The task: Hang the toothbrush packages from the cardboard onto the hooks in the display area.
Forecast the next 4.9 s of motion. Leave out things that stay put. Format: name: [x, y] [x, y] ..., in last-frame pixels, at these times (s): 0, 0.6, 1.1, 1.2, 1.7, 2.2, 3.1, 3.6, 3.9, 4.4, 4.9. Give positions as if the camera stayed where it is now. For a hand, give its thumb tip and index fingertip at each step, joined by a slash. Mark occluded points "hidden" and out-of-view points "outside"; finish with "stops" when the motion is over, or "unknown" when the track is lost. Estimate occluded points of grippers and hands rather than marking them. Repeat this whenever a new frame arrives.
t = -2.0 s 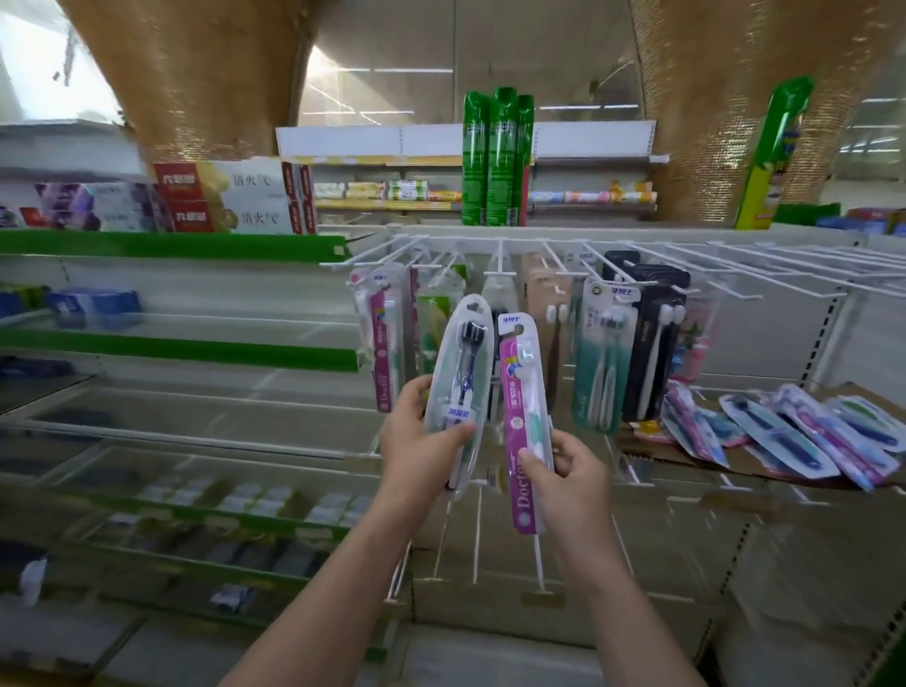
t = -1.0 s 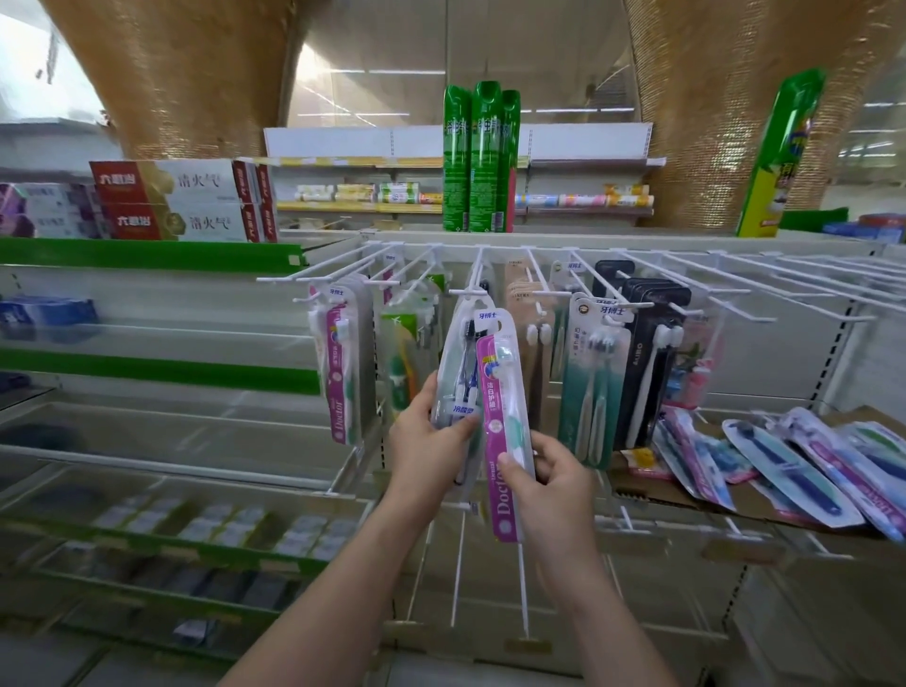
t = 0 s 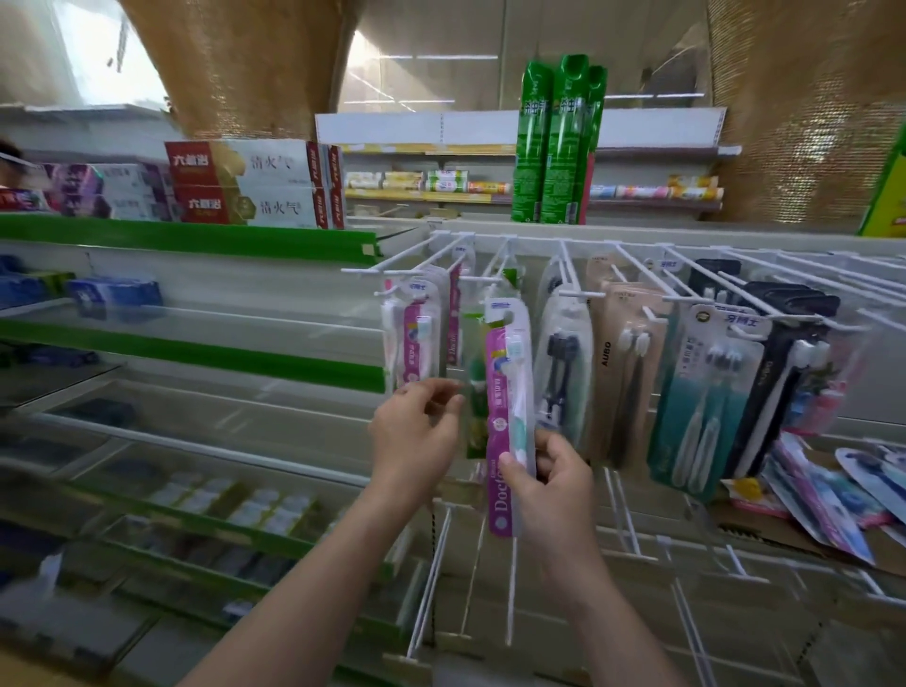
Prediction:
magenta Doctor pack with green toothbrush: [508, 416] [487, 426] [428, 385] [425, 380] [419, 370] stops
oval pack with blue toothbrush: [881, 484] [881, 484] [881, 484] [881, 484] [881, 484] [881, 484] [881, 484] outside [900, 528] outside outside
left hand: [457, 396]/[456, 389] [453, 397]/[453, 387] [391, 392]/[393, 383] [381, 391]/[384, 381] [401, 401]/[404, 393] [548, 474]/[550, 464] outside outside outside outside outside
right hand: [502, 451]/[507, 436] [480, 461]/[482, 451] [430, 411]/[431, 404] [423, 413]/[422, 402] [421, 435]/[440, 427] [561, 513]/[579, 512] outside outside outside outside outside

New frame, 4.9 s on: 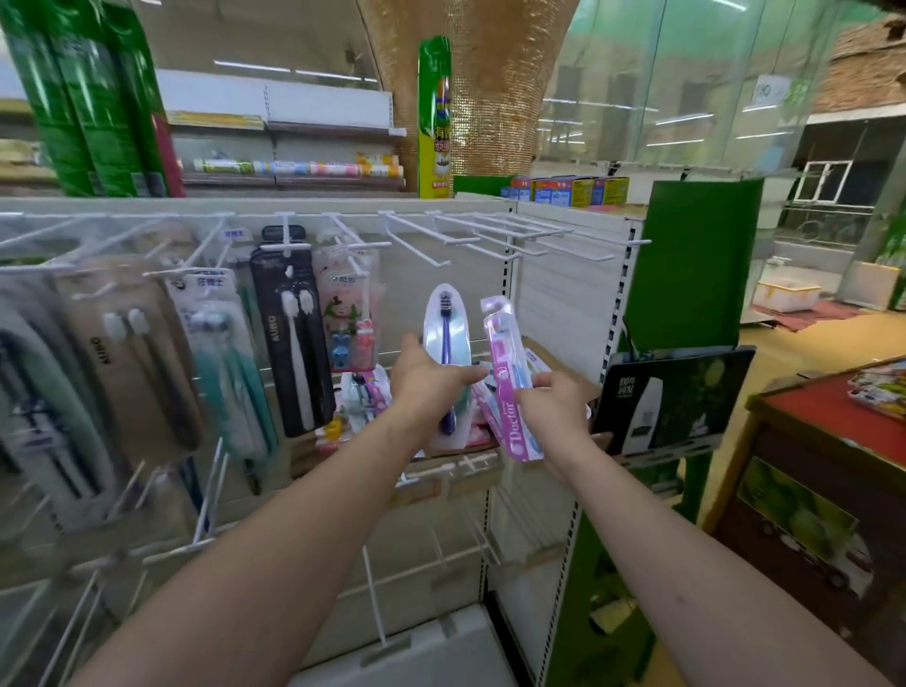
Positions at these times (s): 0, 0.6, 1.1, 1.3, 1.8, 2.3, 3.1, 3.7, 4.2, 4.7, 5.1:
oval pack with blue toothbrush: [447, 361] [364, 415] [125, 464] outside outside [17, 387] stops
magenta Doctor pack with blue toothbrush: [511, 378] [452, 431] [245, 462] [149, 491] [101, 474] outside outside outside stops
left hand: [488, 366]/[440, 343] [383, 422]/[351, 398] [117, 489]/[82, 463] outside outside outside outside outside [209, 471]/[219, 443] [396, 467]/[399, 448] [463, 407]/[460, 395]
right hand: [515, 394]/[514, 394] [445, 432]/[460, 430] [221, 479]/[240, 472] [118, 507]/[138, 502] [66, 483]/[94, 480] outside outside outside [252, 512]/[274, 485] [454, 488]/[468, 474] [512, 440]/[525, 448]

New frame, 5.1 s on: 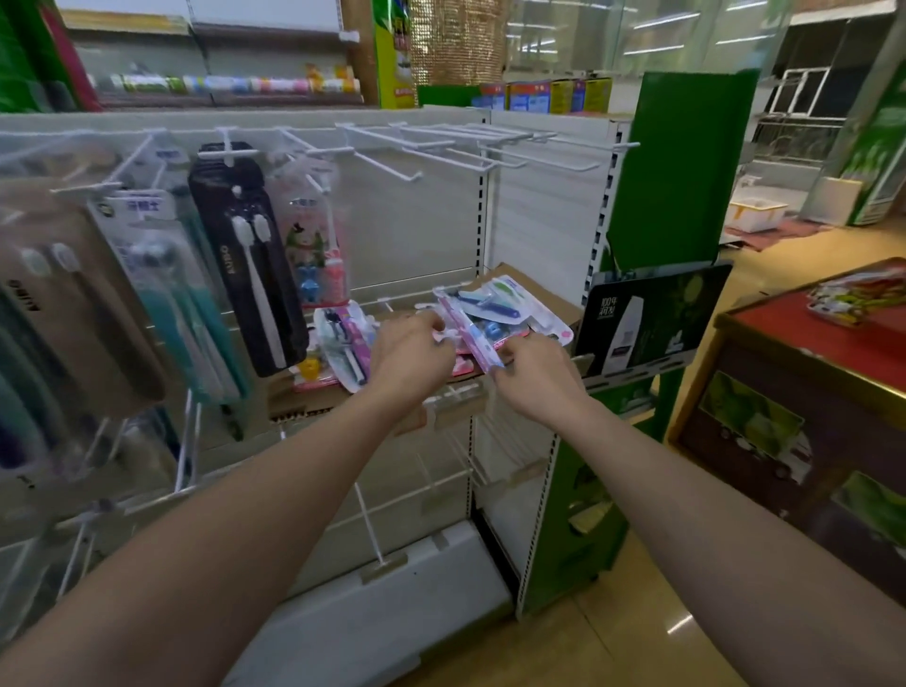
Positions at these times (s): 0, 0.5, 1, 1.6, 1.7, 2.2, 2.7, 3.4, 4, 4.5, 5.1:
magenta Doctor pack with blue toothbrush: [467, 330] [475, 339] [468, 324] [448, 295] [445, 297] [384, 381] [204, 443] outside outside outside outside
oval pack with blue toothbrush: [490, 305] [472, 299] [479, 281] [513, 274] [511, 282] [450, 346] [308, 393] outside outside outside outside
left hand: [445, 338]/[441, 327] [477, 297]/[463, 309] [452, 295]/[450, 302] [446, 268]/[456, 273] [442, 270]/[452, 277] [384, 342]/[392, 349] [214, 387]/[227, 392] outside outside outside outside
right hand: [497, 368]/[511, 376] [482, 310]/[493, 298] [480, 291]/[494, 279] [497, 300]/[508, 290] [494, 315]/[503, 298] [433, 359]/[432, 353] [295, 413]/[300, 396] outside outside outside outside

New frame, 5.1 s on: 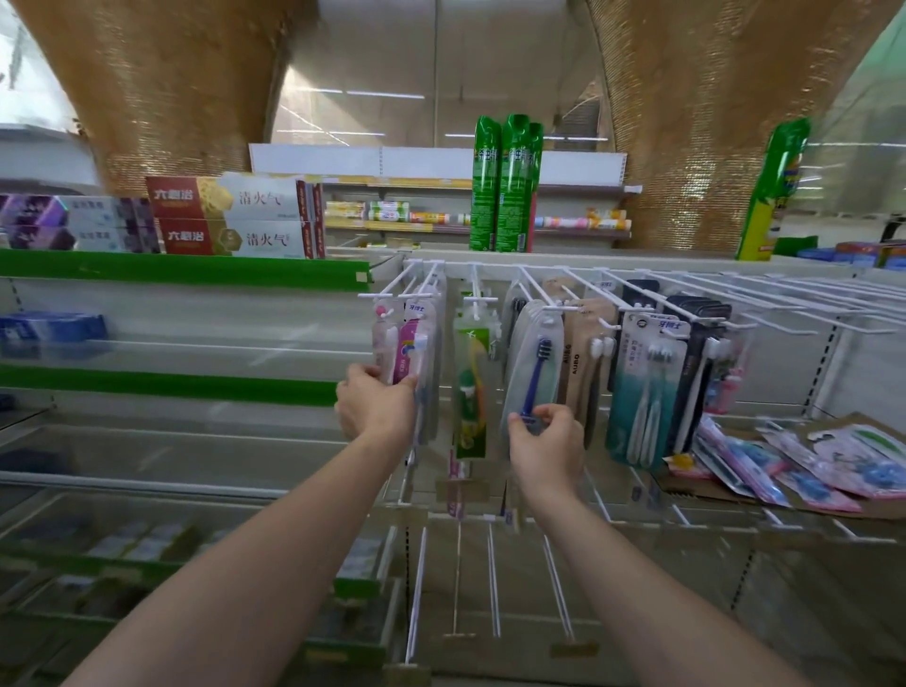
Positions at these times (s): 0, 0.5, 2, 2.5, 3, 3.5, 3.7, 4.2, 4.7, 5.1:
magenta Doctor pack with blue toothbrush: [413, 365] [418, 390] stops
pink cartoon children's toothbrush pack: [814, 462] [814, 462] [814, 462] [823, 463] [810, 458] [856, 412] [852, 410] [814, 442] [742, 455] [705, 436]
slim white Oral-B toothbrush pack: [881, 445] [881, 445] [881, 445] [900, 459] [890, 459] [862, 433] [866, 436] [867, 444] [769, 487] [749, 480]
left hand: [416, 370]/[383, 374] [532, 394]/[526, 391] [863, 474]/[832, 466] [846, 447]/[792, 437] [829, 436]/[799, 424] [883, 424]/[843, 395] [879, 428]/[837, 393] [846, 450]/[784, 396] [763, 469]/[725, 428] [715, 456]/[699, 421]
right hand: [517, 410]/[535, 407] [554, 422]/[574, 411] outside outside outside [897, 420]/[891, 406] outside/[886, 423] outside/[905, 452] [810, 444]/[801, 453] [785, 422]/[770, 422]

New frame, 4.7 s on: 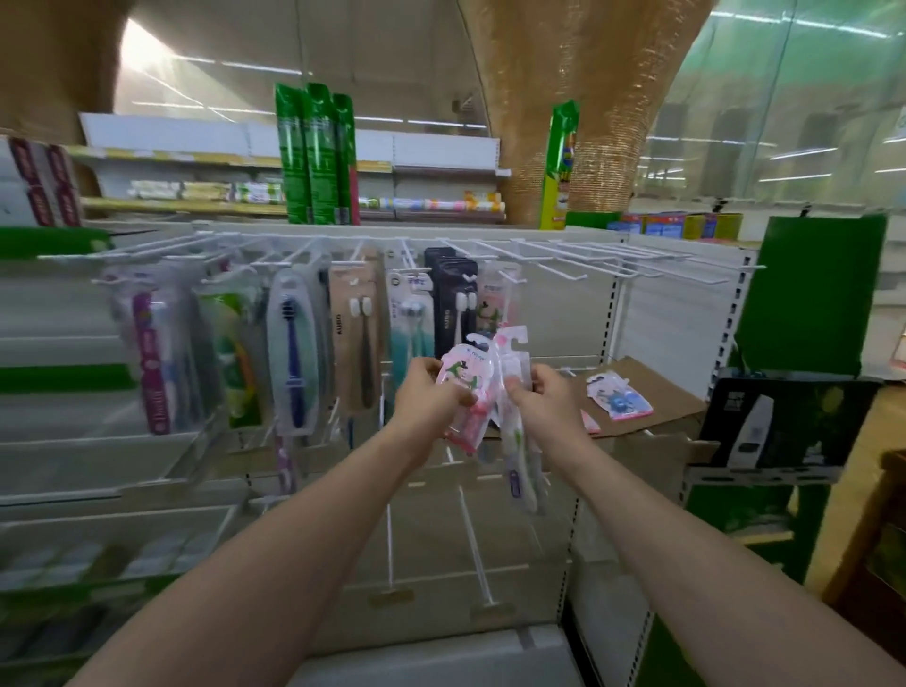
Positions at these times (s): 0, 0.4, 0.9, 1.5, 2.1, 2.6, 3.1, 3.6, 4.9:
pink cartoon children's toothbrush pack: [469, 392] [440, 379] [519, 364] [501, 327] stops
slim white Oral-B toothbrush pack: [518, 421] [491, 411] [580, 395] [594, 381] [544, 387] [454, 403] [283, 415] [142, 403] [122, 361]
left hand: [474, 401]/[450, 370] [437, 395]/[430, 366] [531, 379]/[509, 351] [520, 335]/[494, 321] [493, 335]/[470, 333] [405, 357]/[400, 354] [250, 366]/[255, 368] [123, 370]/[131, 371] [109, 365]/[107, 363]
right hand: [509, 375]/[505, 384] [494, 359]/[487, 361] [570, 343]/[564, 353] [581, 333]/[577, 340] [526, 343]/[522, 344] [434, 354]/[432, 366] [269, 364]/[268, 380] [136, 349]/[135, 361] [144, 330]/[133, 339]

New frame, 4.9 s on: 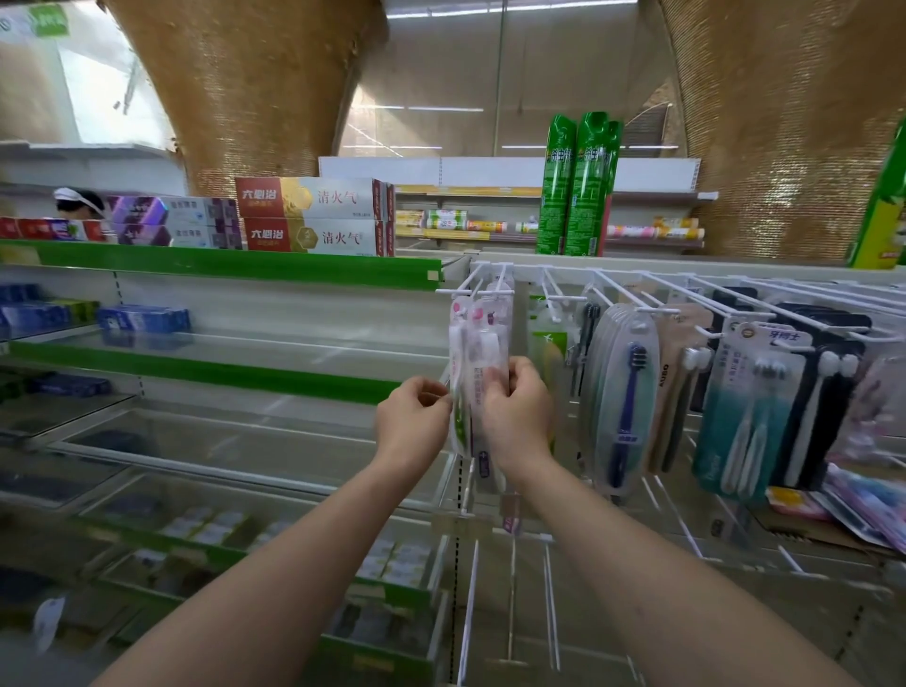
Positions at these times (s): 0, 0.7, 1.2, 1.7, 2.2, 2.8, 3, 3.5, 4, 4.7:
slim white Oral-B toothbrush pack: [486, 397] [461, 355] [458, 371] stops
oval twin pack of dark toothbrushes: hidden hidden hidden hidden [877, 504] [852, 494] [851, 493] outside outside outside
magenta Doctor pack with blue toothbrush: [871, 503] [871, 503] [871, 503] [871, 503] [871, 503] [870, 497] [862, 489] outside outside outside
left hand: [448, 393]/[446, 391] [407, 404]/[412, 404] [518, 406]/[520, 399] [701, 469]/[701, 458] [854, 515]/[843, 508] [853, 496]/[838, 511] [859, 510]/[836, 515] outside outside outside
right hand: [495, 366]/[487, 374] [456, 359]/[460, 377] [527, 393]/[530, 389] [722, 480]/[713, 477] [905, 539]/[891, 529] [904, 517]/[903, 518] [880, 514]/[890, 517] outside outside outside

